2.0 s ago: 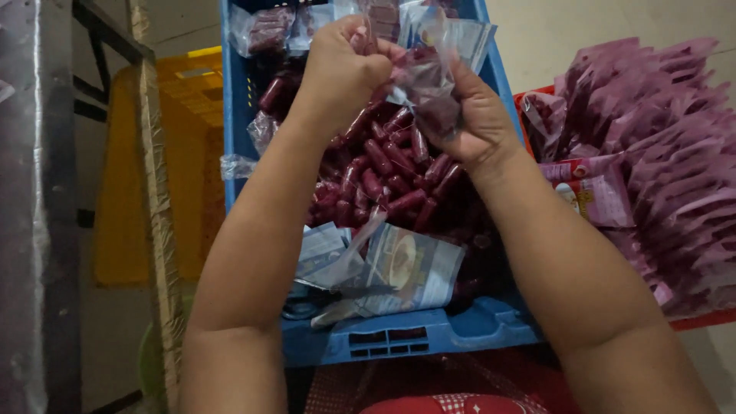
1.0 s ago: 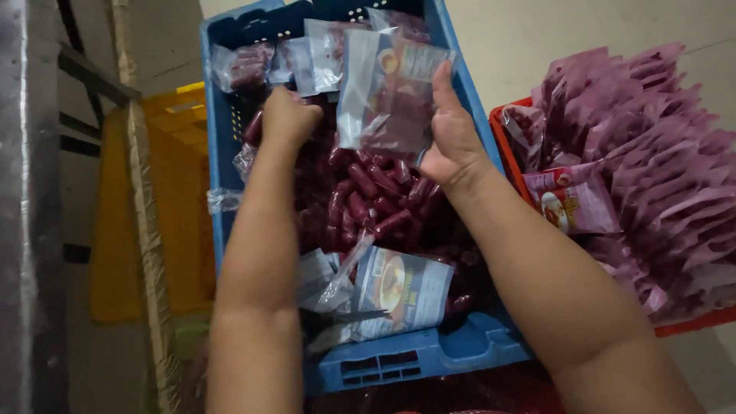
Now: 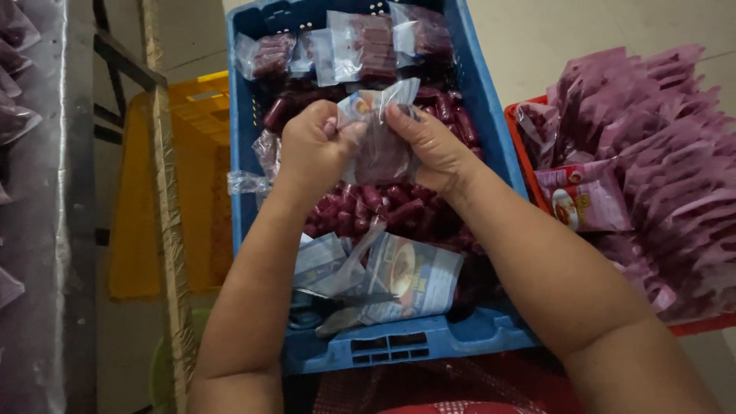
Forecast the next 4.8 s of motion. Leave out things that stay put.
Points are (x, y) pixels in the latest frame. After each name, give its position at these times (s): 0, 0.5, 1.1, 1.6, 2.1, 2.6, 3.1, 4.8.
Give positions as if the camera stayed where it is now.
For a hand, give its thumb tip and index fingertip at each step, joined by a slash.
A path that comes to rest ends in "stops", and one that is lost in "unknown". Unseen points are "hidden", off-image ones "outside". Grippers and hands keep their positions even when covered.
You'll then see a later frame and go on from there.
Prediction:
blue printed plastic sausage pouch: (379, 132) (463, 71) (427, 88) (392, 113) (372, 132) (374, 140) (373, 147) (389, 114)
left hand: (357, 125)/(348, 124) (378, 82)/(368, 50) (429, 163)/(429, 158) (295, 109)/(283, 100) (337, 117)/(323, 118) (367, 131)/(350, 131) (364, 134)/(346, 139) (223, 186)/(231, 190)
right hand: (384, 100)/(372, 108) (488, 46)/(463, 44) (498, 44)/(429, 49) (448, 64)/(391, 72) (410, 91)/(370, 101) (384, 109)/(373, 119) (374, 123)/(366, 125) (414, 95)/(410, 94)

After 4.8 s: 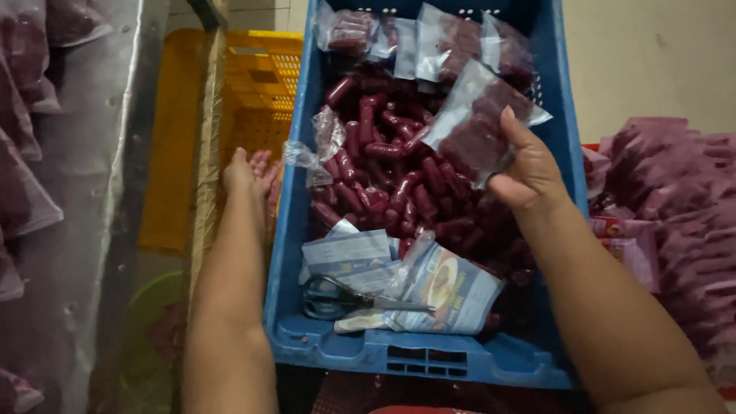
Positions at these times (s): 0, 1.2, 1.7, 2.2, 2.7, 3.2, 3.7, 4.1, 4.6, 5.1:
blue printed plastic sausage pouch: (481, 121) (452, 146) (335, 73) (368, 16) (369, 25) (369, 35) stops
blue printed plastic sausage pouch: (452, 291) (452, 291) (452, 291) (452, 291) (452, 279) (449, 238) (473, 129) (497, 119) (526, 127) (521, 106)
left hand: (248, 148)/(253, 154) (450, 120)/(422, 113) (329, 62)/(330, 65) (346, 22)/(339, 10) (446, 261)/(437, 229) (419, 212)/(423, 217) (446, 163)/(455, 142) (485, 132)/(465, 133) (450, 171)/(460, 163) (446, 179)/(456, 168)
right hand: (499, 109)/(490, 106) (494, 109)/(434, 113) (552, 97)/(515, 98) (522, 100)/(505, 98) (492, 105)/(484, 103) (496, 101)/(488, 104) (499, 116)/(474, 125) (491, 112)/(497, 136) (556, 91)/(572, 87) (579, 87)/(584, 81)

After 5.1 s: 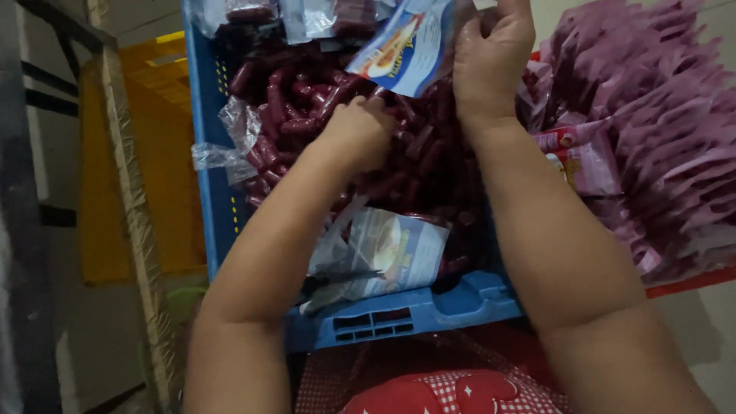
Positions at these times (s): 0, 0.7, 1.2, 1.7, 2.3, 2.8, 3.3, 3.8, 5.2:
blue printed plastic sausage pouch: (408, 46) (430, 42) (389, 74) (356, 110) (347, 103) (330, 79) (335, 97) (377, 52) (379, 37)
clear plastic casing strip: (343, 224) (343, 224) (343, 224) (343, 224) (343, 224) (343, 224) (343, 224) (343, 224) (187, 186)
left hand: (378, 144)/(388, 128) (393, 115)/(387, 96) (317, 117)/(314, 97) (347, 135)/(338, 135) (325, 121)/(317, 119) (307, 110)/(289, 113) (318, 123)/(307, 131) (336, 156)/(339, 132) (292, 146)/(281, 138)
right hand: (470, 4)/outside outside (412, 35)/(402, 3) (352, 89)/(338, 71) (360, 79)/(347, 43) (343, 93)/(330, 79) (329, 110)/(326, 96) (380, 52)/(372, 37) (399, 43)/(374, 17)

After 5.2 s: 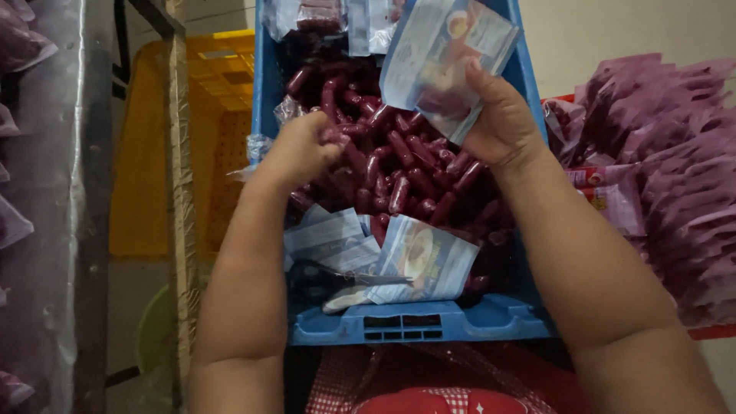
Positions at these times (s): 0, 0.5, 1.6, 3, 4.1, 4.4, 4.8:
blue printed plastic sausage pouch: (446, 63) (440, 70) (399, 115) (391, 129) (391, 128) (440, 86) (425, 92)
clear plastic casing strip: (247, 173) (266, 170) (263, 171) (332, 202) (362, 186) (280, 207) hidden
left hand: (340, 150)/(331, 142) (379, 162)/(370, 129) (397, 132)/(385, 131) (376, 145)/(368, 134) (349, 118)/(355, 113) (317, 124)/(304, 144) (313, 155)/(296, 153)
right hand: (468, 71)/(442, 46) (459, 79)/(433, 62) (404, 107)/(397, 106) (394, 114)/(385, 117) (400, 112)/(386, 119) (498, 54)/(441, 54) (474, 58)/(429, 69)

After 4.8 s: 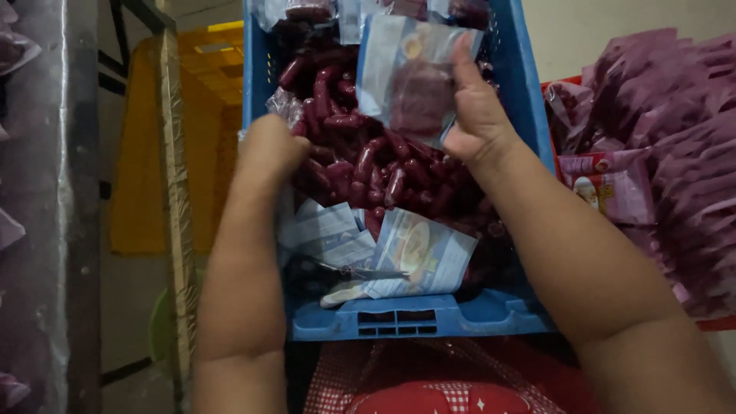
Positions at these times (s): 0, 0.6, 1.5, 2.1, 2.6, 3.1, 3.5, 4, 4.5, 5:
blue printed plastic sausage pouch: (414, 78) (428, 70) (418, 77) (410, 82) (414, 76) (418, 73) (488, 46) (500, 31) (474, 38) (419, 77)
clear plastic casing strip: hidden hidden hidden hidden hidden hidden (335, 180) (400, 161) (380, 142) (388, 162)
left hand: (306, 148)/(290, 146) (299, 155)/(305, 150) (346, 198)/(342, 194) (333, 206)/(340, 196) (332, 186)/(335, 183) (314, 190)/(333, 179) (361, 121)/(370, 114) (428, 101)/(454, 82) (382, 62)/(369, 29) (383, 64)/(372, 60)
right hand: (462, 40)/(419, 53) (473, 34)/(431, 43) (457, 43)/(421, 50) (451, 44)/(414, 49) (455, 41)/(416, 49) (464, 32)/(424, 45) outside outside outside (470, 29)/(413, 45)

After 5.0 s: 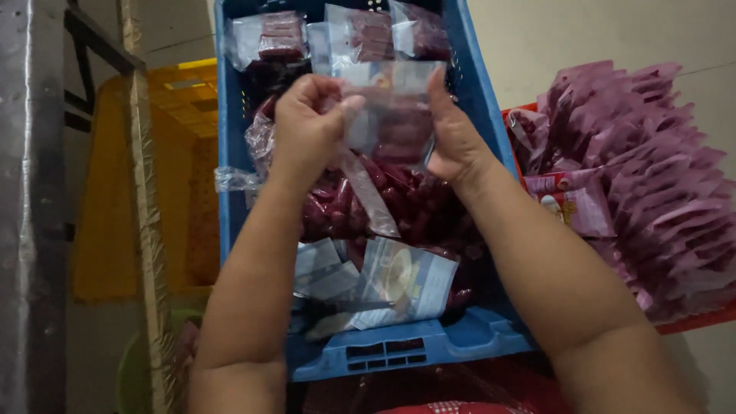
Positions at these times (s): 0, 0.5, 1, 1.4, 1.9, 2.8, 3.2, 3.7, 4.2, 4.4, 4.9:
blue printed plastic sausage pouch: (391, 113) (428, 97) (453, 76) (422, 87) (394, 118) (378, 137) (374, 140) (398, 115) (402, 113) (398, 111) (370, 130)
clear plastic casing strip: (366, 193) (406, 186) (390, 210) (378, 180) (371, 189) (360, 208) (370, 223) (219, 179) hidden hidden hidden
left hand: (356, 102)/(346, 98) (410, 79)/(388, 91) (417, 151)/(430, 145) (384, 115)/(377, 91) (356, 102)/(339, 97) (361, 129)/(347, 131) (360, 142)/(355, 140) (205, 160)/(209, 161) (208, 236)/(218, 211) (200, 216)/(217, 203) (216, 148)/(205, 115)
right hand: (435, 71)/(384, 84) (443, 74)/(420, 73) (524, 42)/(466, 34) (504, 46)/(428, 45) (422, 97)/(384, 91) (386, 105)/(365, 118) (390, 107)/(365, 121) (423, 86)/(403, 82) (416, 99)/(410, 88) (413, 95)/(407, 87) (395, 106)/(378, 106)

